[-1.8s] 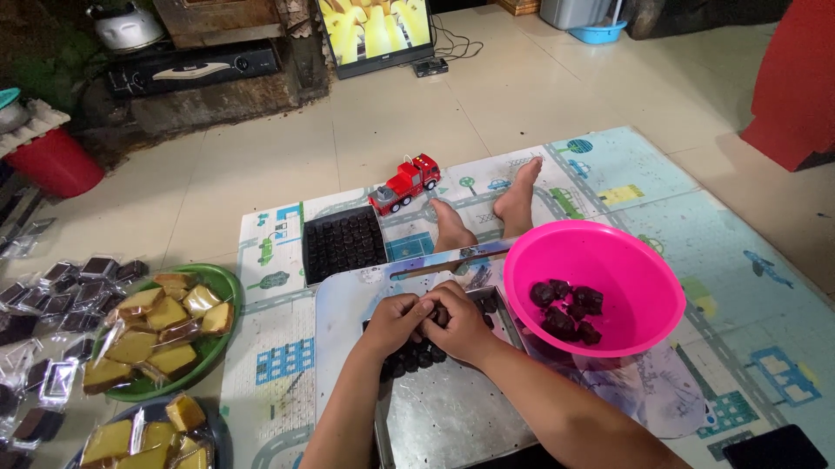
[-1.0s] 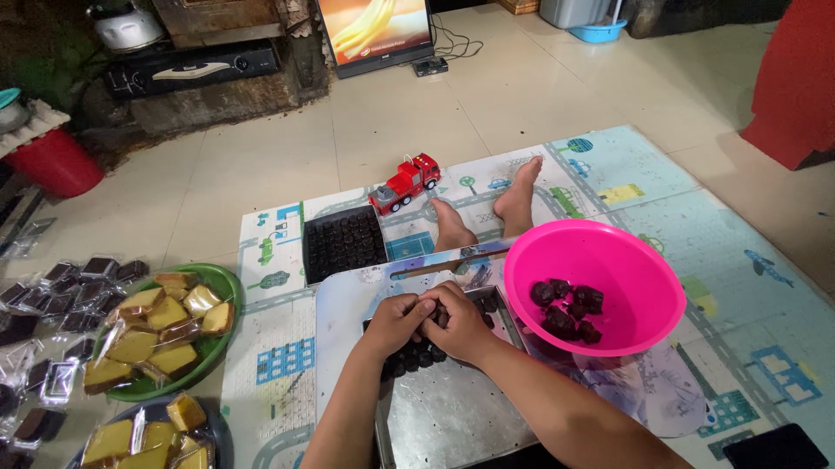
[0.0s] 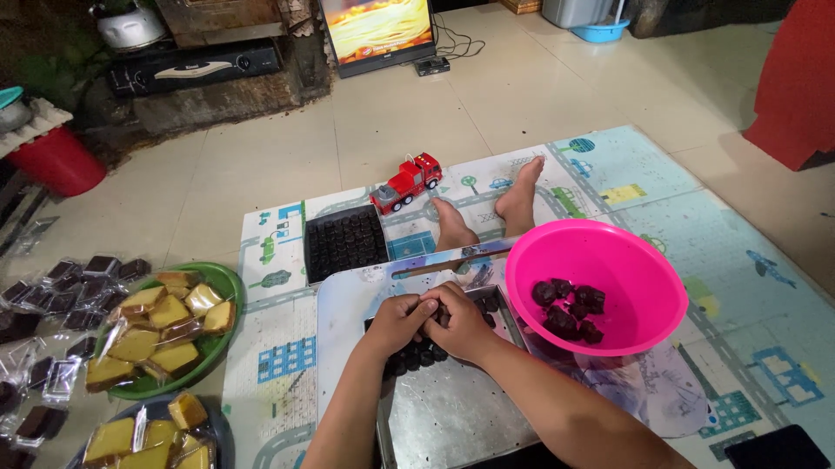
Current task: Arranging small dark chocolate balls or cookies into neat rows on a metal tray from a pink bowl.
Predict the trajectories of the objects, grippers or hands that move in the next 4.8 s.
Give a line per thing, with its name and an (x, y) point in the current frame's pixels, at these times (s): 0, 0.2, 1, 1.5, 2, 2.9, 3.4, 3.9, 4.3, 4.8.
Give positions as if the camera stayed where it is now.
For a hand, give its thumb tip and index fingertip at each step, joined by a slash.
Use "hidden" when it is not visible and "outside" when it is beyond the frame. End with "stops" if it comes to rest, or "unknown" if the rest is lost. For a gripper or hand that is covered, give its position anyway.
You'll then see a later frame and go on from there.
left hand: (432, 301)/(430, 320) (431, 302)/(430, 321) (431, 301)/(430, 323) (432, 302)/(428, 325) (430, 297)/(428, 318) (428, 295)/(426, 314) (431, 297)/(425, 320) (429, 303)/(436, 303) (427, 296)/(426, 314) (433, 303)/(432, 318)
right hand: (424, 318)/(420, 301) (425, 318)/(420, 301) (428, 319)/(420, 303) (429, 318)/(422, 303) (425, 318)/(420, 294) (425, 314)/(418, 283) (428, 314)/(421, 293) (427, 309)/(416, 291) (425, 311)/(416, 292) (425, 308)/(422, 300)

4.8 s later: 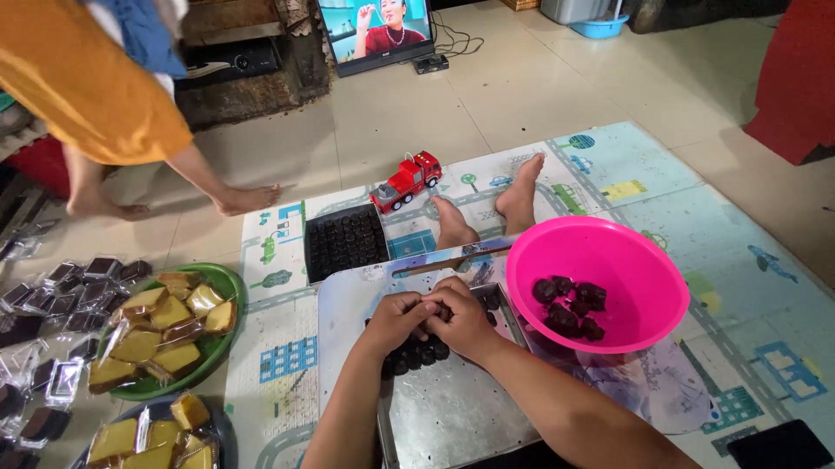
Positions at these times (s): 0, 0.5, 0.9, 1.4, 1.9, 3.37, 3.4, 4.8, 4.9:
right hand: (424, 308)/(420, 299) (422, 308)/(417, 284) (422, 313)/(418, 292) (429, 333)/(417, 304) (429, 322)/(422, 295) (428, 323)/(421, 300) (428, 323)/(421, 300) (425, 327)/(419, 296) (427, 320)/(420, 301)

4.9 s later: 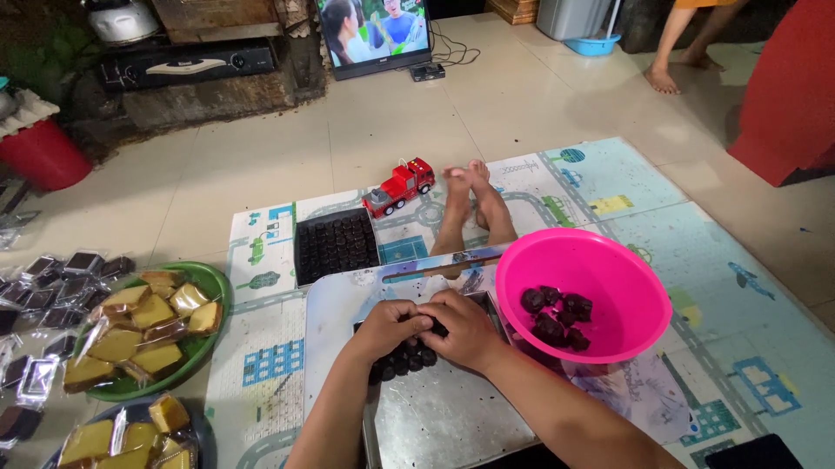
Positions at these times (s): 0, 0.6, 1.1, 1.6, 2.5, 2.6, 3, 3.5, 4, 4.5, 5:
small dark chocolate dough piece: (437, 327) (439, 325) (437, 323) (435, 318) (429, 307) (427, 307) (428, 308) (427, 307) (431, 311) stops
left hand: (429, 318)/(422, 328) (430, 316)/(427, 326) (426, 316)/(426, 322) (423, 311)/(426, 317) (420, 310)/(422, 305) (420, 311)/(423, 301) (420, 311)/(422, 303) (418, 308)/(420, 307) (425, 317)/(425, 318) stops
right hand: (420, 324)/(414, 305) (421, 320)/(417, 302) (422, 321)/(413, 299) (424, 323)/(416, 297) (436, 310)/(435, 306) (434, 311)/(435, 307) (432, 311)/(430, 304) (436, 310)/(431, 302) (435, 312)/(427, 306) (435, 314)/(426, 300) (439, 314)/(435, 305)

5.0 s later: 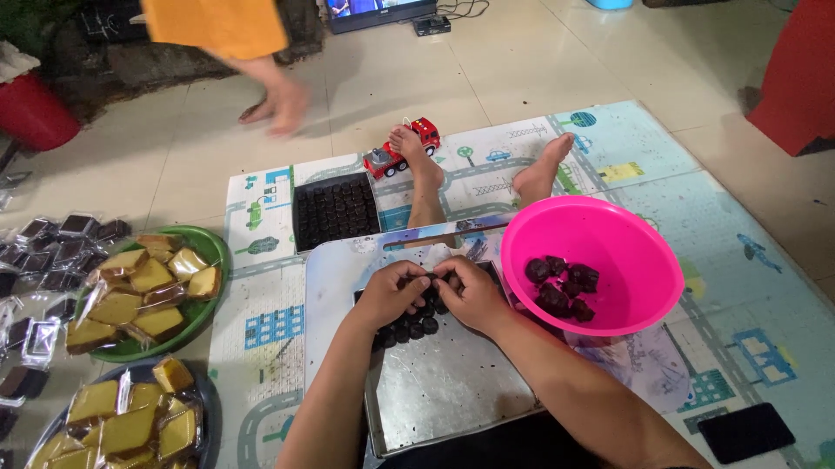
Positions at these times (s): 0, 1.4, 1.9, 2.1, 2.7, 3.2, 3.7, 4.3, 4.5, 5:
pink plastic bowl: (592, 266) (592, 266) (592, 266) (592, 266) (592, 266) (592, 266) (591, 264) (618, 301) stops
small dark chocolate dough piece: (436, 279) (435, 284) (453, 326) (455, 325) (443, 323) (439, 318) stops
left hand: (423, 280)/(424, 279) (421, 277)/(420, 258) (417, 273)/(419, 262) (418, 274)/(421, 263) (421, 277)/(422, 269) stops
right hand: (441, 281)/(437, 271) (427, 294)/(428, 271) (447, 339)/(442, 312) (450, 335)/(451, 309) (444, 331)/(442, 315) (437, 324)/(431, 307) (563, 323)/(562, 306) (559, 347)/(571, 290) (561, 343)/(575, 292) (570, 337)/(575, 306)

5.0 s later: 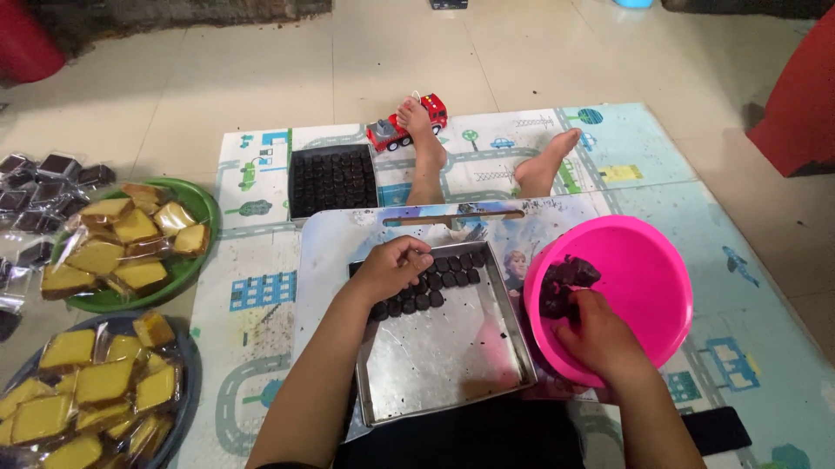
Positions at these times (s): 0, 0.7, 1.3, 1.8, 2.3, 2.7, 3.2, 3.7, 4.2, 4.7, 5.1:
pink plastic bowl: (608, 300) (607, 304) (607, 303) (608, 289) (601, 281) (597, 280) (599, 280) (600, 281) (597, 278) (588, 266) (589, 266)
dark chocolate dough lump: hidden (574, 310) (577, 307) (591, 298) (602, 300) (604, 299) (598, 297) (600, 298) (614, 294) (614, 314) hidden
right hand: (563, 332)/(571, 302) (564, 326)/(575, 301) (568, 320)/(572, 300) (582, 299)/(589, 291) (591, 292)/(595, 286) (596, 288)/(594, 286) (590, 292)/(585, 276) (591, 291)/(589, 283) (607, 289)/(603, 281) (595, 302)/(596, 313) (602, 280)/(595, 258)

